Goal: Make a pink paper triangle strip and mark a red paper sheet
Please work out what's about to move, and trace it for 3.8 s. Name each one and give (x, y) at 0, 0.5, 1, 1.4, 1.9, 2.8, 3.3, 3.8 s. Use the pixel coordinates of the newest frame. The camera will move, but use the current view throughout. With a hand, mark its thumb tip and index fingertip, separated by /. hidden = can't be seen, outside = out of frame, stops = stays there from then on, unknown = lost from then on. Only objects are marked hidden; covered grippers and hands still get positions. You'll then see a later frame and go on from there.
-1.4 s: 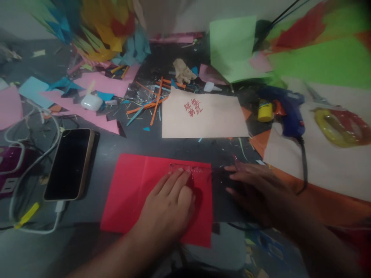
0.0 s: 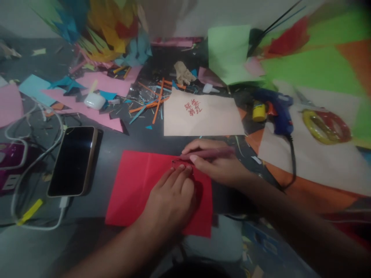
pink pen: (208, 154) (200, 154) (233, 151) (238, 149) (240, 180) (240, 241) (190, 163) (141, 131)
left hand: (191, 186)/(192, 181) (190, 186)/(192, 182) (189, 186)/(191, 186) (193, 187)/(192, 187) (190, 185)/(191, 184) (190, 203)/(196, 202) (174, 178)/(179, 166) (167, 168)/(176, 154)
right hand: (192, 157)/(184, 156) (187, 158)/(181, 159) (216, 156)/(210, 160) (222, 153)/(218, 157) (223, 183)/(219, 183) (216, 239)/(194, 234) unknown

